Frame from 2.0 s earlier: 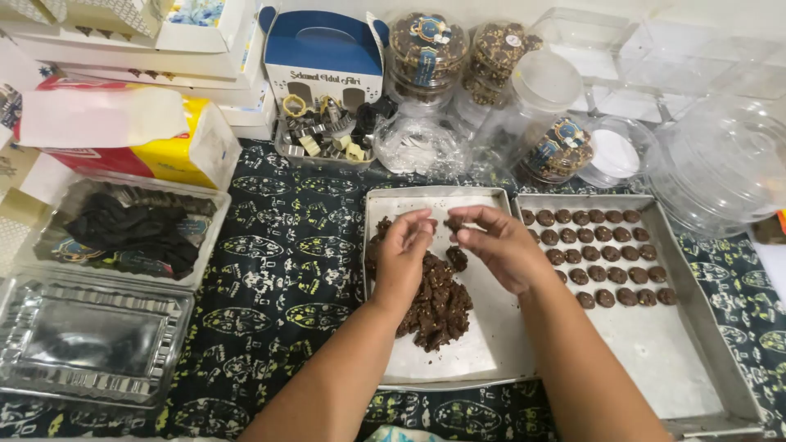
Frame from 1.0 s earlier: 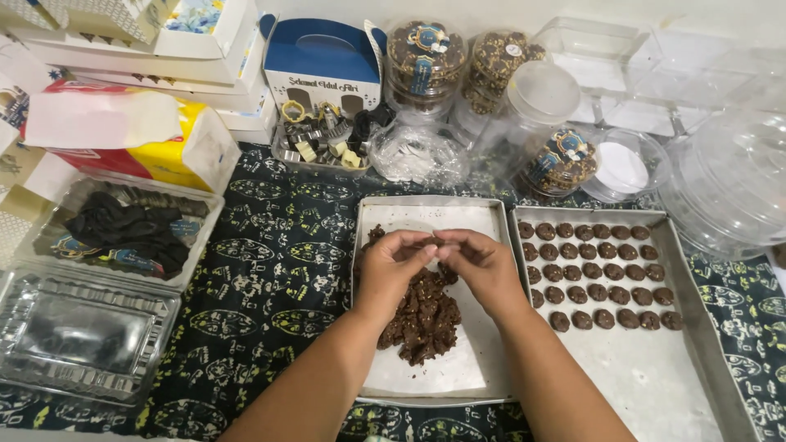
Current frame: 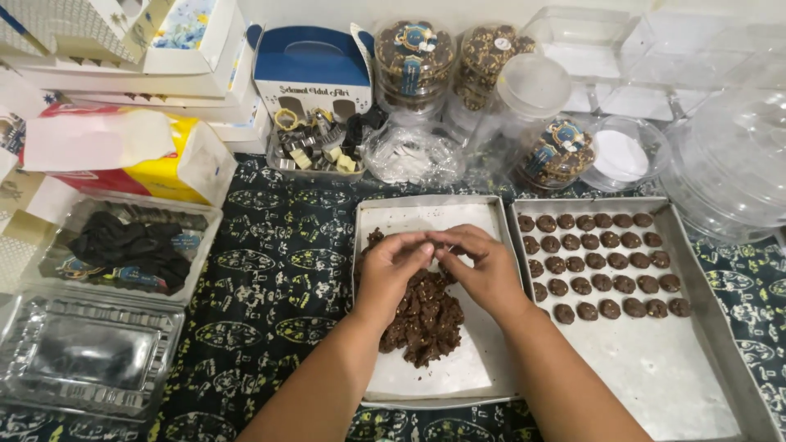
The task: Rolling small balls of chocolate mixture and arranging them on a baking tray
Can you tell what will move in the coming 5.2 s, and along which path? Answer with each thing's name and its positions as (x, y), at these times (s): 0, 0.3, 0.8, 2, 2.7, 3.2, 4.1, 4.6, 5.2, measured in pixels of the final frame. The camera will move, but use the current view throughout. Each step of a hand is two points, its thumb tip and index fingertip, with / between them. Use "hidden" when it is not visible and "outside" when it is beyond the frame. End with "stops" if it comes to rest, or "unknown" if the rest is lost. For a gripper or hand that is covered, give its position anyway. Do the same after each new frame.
left hand: (431, 247)/(430, 235) (431, 248)/(430, 238) (429, 246)/(425, 240) (428, 244)/(428, 236) (415, 239)/(423, 234) (427, 245)/(426, 236) (426, 245)/(422, 227) (423, 244)/(412, 218) (426, 246)/(414, 223)

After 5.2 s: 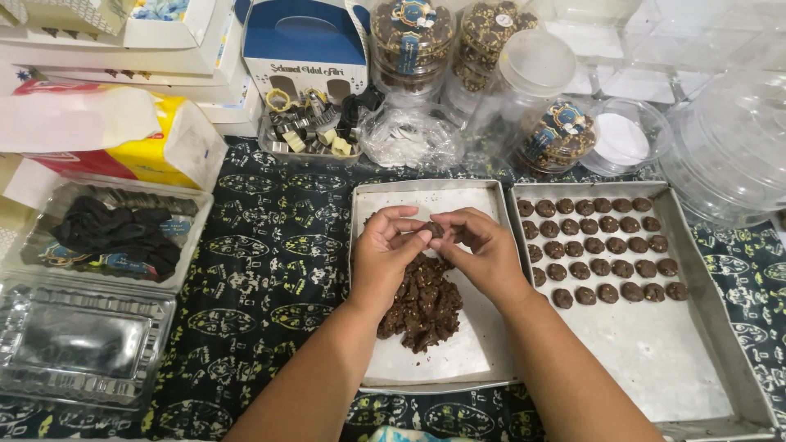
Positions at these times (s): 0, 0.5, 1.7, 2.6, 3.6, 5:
right hand: (431, 244)/(436, 216) (437, 237)/(437, 221) (443, 229)/(437, 223) (430, 255)/(436, 219) stops

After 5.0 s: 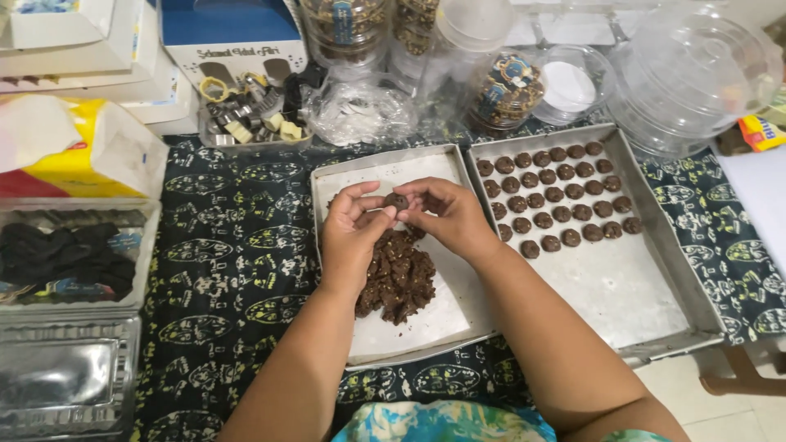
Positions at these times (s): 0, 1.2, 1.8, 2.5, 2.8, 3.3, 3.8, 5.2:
metal baking tray with rows of chocolate balls: (582, 236) (582, 236) (582, 236) (580, 244) (579, 243) (606, 249) (641, 255) (580, 100)
small chocolate ball: (395, 203) (553, 253) (522, 280) (524, 283) (524, 283) (535, 301) (570, 333) (674, 197)
left hand: (391, 210)/(375, 186) (370, 200)/(371, 183) (371, 200)/(370, 183) (367, 196)/(364, 181) (384, 202)/(381, 183) (393, 199)/(390, 178) (447, 202)/(432, 170) (457, 263)/(391, 165)
right hand: (397, 219)/(400, 190) (539, 265)/(539, 242) (523, 285)/(522, 272) (660, 232)/(664, 241) (667, 237)/(676, 258) (710, 240)/(707, 242) (760, 212)/(760, 225) outside

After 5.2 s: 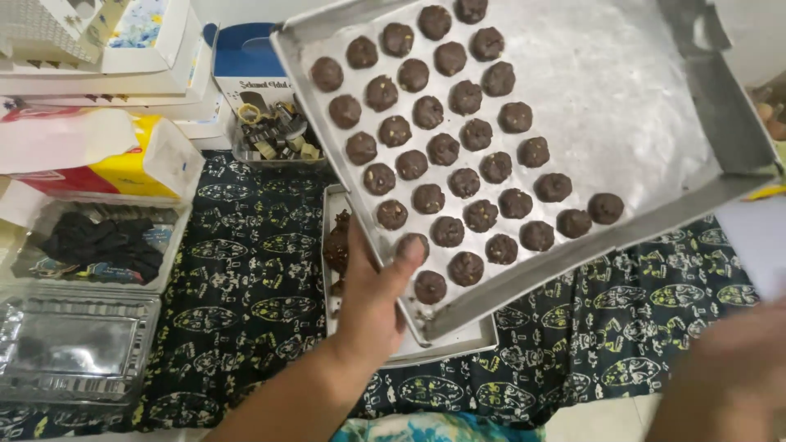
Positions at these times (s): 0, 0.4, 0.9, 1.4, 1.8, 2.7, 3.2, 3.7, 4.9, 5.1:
metal baking tray with rows of chocolate balls: (528, 129) (547, 147) (589, 239) (608, 281) (589, 285) (555, 279) stops
small chocolate ball: (604, 207) (645, 193) (660, 228) (665, 241) (634, 243) (594, 246) stops
small chocolate ball: (411, 244) (411, 244) (411, 244) (411, 244) (411, 244) (411, 244) (411, 244) (392, 212) stops
left hand: (428, 248)/(389, 176) (498, 347)/(436, 210) (347, 238)/(328, 202) (337, 244)/(323, 213) (337, 244)/(325, 215) (327, 238)/(309, 218) (338, 197)/(320, 180) (383, 214)/(382, 197) (384, 212)/(386, 209) (383, 211)/(385, 206)
right hand: outside/(785, 228) (590, 276)/(589, 226) unknown

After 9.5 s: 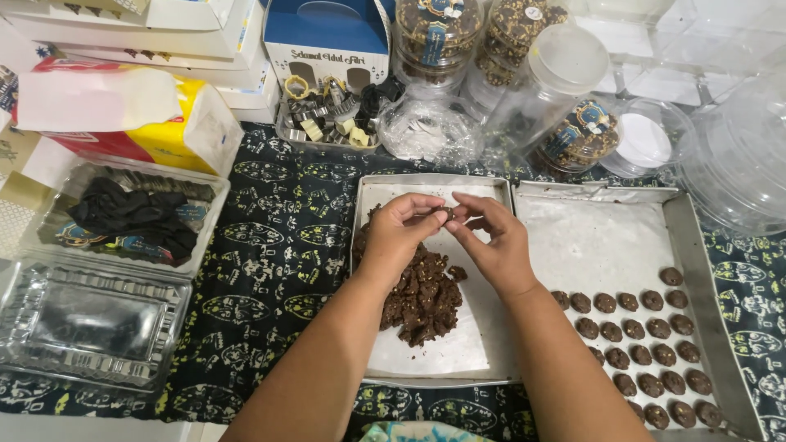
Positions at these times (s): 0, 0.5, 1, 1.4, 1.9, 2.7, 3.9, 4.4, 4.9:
small chocolate ball: (451, 214) (449, 216) (447, 216) (447, 214) (446, 213) (449, 213) (532, 207) (525, 205) (525, 205)
left hand: (446, 215)/(442, 201) (443, 209)/(444, 204) (445, 213)/(443, 206) (443, 211)/(442, 200) (447, 213)/(446, 199) (446, 215)/(445, 205) (427, 200)/(428, 187) stops
right hand: (448, 223)/(454, 201) (449, 222)/(454, 205) (449, 224)/(452, 203) (450, 218)/(453, 204) (451, 222)/(459, 201) (450, 222)/(456, 204) (527, 212)/(531, 201) (537, 202)/(533, 193) (459, 274)/(440, 252)

